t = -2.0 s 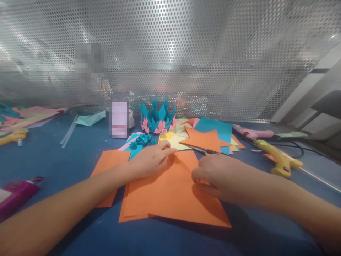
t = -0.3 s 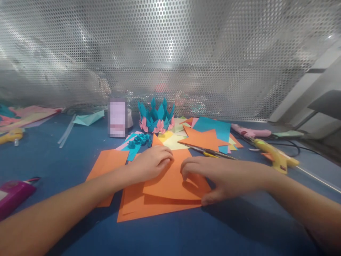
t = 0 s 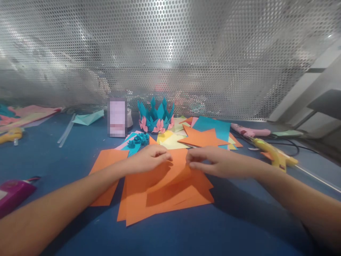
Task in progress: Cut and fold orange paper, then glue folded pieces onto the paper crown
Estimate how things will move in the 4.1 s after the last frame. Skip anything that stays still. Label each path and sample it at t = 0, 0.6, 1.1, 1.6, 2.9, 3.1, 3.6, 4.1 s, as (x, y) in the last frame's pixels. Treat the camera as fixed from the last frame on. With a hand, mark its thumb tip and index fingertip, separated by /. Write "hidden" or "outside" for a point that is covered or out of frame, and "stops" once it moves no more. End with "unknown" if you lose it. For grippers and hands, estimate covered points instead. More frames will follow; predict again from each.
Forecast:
orange paper sheet: (170, 169) (172, 162) (174, 163) (172, 160) stops
left hand: (170, 154)/(171, 162) (168, 165)/(172, 155) (167, 162)/(173, 161) (167, 162)/(169, 165) (166, 161)/(167, 166) (166, 162)/(169, 167) (162, 169)/(169, 168) (161, 174)/(171, 166)
right hand: (192, 164)/(193, 170) (190, 155)/(190, 158) (188, 155)/(191, 159) (181, 174)/(169, 174) (181, 175)/(168, 173) (181, 175)/(168, 173) (186, 178)/(164, 175) (187, 181)/(163, 176)

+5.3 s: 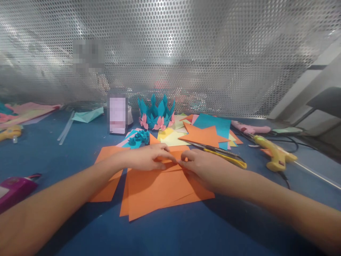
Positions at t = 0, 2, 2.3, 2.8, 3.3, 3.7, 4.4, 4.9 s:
orange paper sheet: (172, 159) (179, 159) (178, 157) (177, 157) (178, 157) (177, 157) (174, 159) (175, 160)
yellow utility knife: (219, 153) (214, 148) (213, 148) (212, 152) (207, 149) (208, 154) (205, 158) (204, 160)
left hand: (166, 166)/(178, 165) (167, 169)/(177, 164) (168, 170)/(174, 161) (166, 168)/(173, 162) (160, 163)/(167, 172) (162, 164)/(166, 165) (167, 172)/(159, 165) (165, 173)/(175, 164)
right hand: (194, 169)/(188, 173) (220, 149)/(219, 157) (211, 149)/(212, 147) (216, 155)/(211, 152) (211, 148)/(201, 148) (216, 151)/(201, 153) (209, 157)/(202, 160) (203, 160)/(197, 162)

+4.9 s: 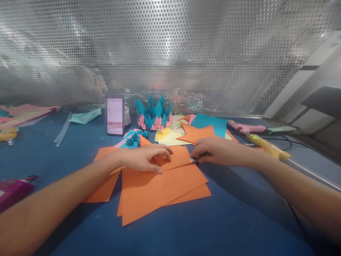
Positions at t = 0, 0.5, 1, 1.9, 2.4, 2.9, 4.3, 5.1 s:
orange paper sheet: (172, 159) (171, 160) (169, 162) (166, 163) (165, 163) (164, 164) (161, 164) (158, 166)
yellow utility knife: (199, 159) (200, 160) (199, 162) (195, 161) (194, 163) (193, 164) (185, 167) (182, 169)
left hand: (162, 172)/(171, 163) (162, 172)/(176, 157) (163, 174)/(176, 162) (154, 162)/(174, 162) (155, 174)/(174, 161) (153, 175)/(174, 160) (151, 174)/(161, 169) (148, 178)/(168, 165)
right hand: (199, 159)/(194, 161) (203, 161)/(199, 164) (198, 162)/(196, 161) (195, 164)/(192, 166) (195, 166)/(191, 168) (193, 166)/(190, 170) (184, 169)/(177, 172) (180, 169)/(174, 172)

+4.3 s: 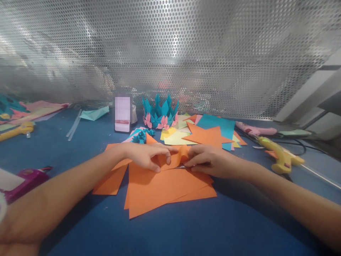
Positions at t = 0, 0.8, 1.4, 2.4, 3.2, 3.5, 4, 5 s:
orange paper sheet: (167, 162) (164, 163) (163, 163) (160, 163) (159, 163) (159, 163) (161, 158) (161, 155)
orange paper strip: hidden hidden hidden hidden hidden hidden (178, 152) (181, 142)
yellow utility knife: (192, 166) (188, 167) (188, 168) (182, 169) (180, 170) (179, 170) (187, 168) (198, 164)
left hand: (158, 171)/(167, 166) (155, 174)/(174, 163) (151, 170)/(173, 161) (147, 164)/(173, 162) (148, 164)/(172, 162) (148, 163)/(173, 162) (157, 163)/(169, 161) (171, 145)/(174, 141)
right hand: (191, 167)/(184, 170) (187, 167)/(180, 171) (187, 167)/(179, 171) (181, 168)/(174, 172) (180, 169)/(172, 173) (180, 169)/(170, 172) (189, 170)/(183, 172) (190, 150)/(193, 141)

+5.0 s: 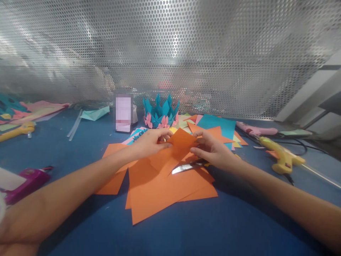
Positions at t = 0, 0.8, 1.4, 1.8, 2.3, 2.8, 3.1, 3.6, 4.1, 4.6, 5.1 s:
orange paper sheet: (163, 155) (134, 164) (133, 184) (118, 184) stops
orange paper strip: (183, 142) (196, 136) (201, 135) stops
orange paper sheet: (163, 181) (163, 181) (163, 181) (162, 178) (161, 178) (173, 153) (170, 165) (171, 164) (172, 164) (173, 170) (174, 168)
yellow utility knife: (198, 165) (198, 165) (214, 155) (228, 158) stops
left hand: (172, 145)/(175, 142) (121, 157)/(131, 162) (139, 175)/(146, 171) (136, 171)/(135, 165) (139, 169)/(137, 159) (136, 141)/(139, 143) (166, 142)/(163, 133) (165, 147)/(170, 131) (152, 150)/(158, 151) (154, 167)/(166, 169) (172, 189)/(179, 152)
right hand: (191, 150)/(194, 141) (206, 138)/(199, 132) (211, 156)/(202, 150) (188, 169)/(182, 150) (187, 170)/(173, 159) (200, 141)/(202, 135) (192, 154)/(195, 139) (190, 154)/(194, 130) (195, 157)/(189, 157) (191, 159)/(186, 162) (191, 160)/(182, 157)

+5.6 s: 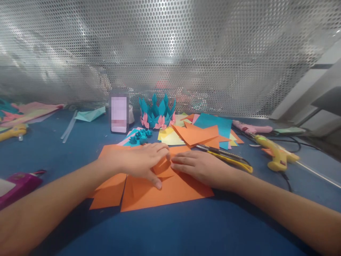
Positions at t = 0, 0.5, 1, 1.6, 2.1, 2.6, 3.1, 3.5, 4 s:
left hand: (165, 187)/(167, 163) (165, 188)/(167, 165) (164, 188)/(167, 165) (158, 192)/(166, 167) (159, 193)/(166, 167) (159, 193)/(166, 167) (163, 186)/(163, 170) (164, 178)/(163, 170) (164, 180)/(163, 174)
right hand: (184, 170)/(170, 169) (185, 174)/(169, 174) (185, 176)/(170, 176) stops

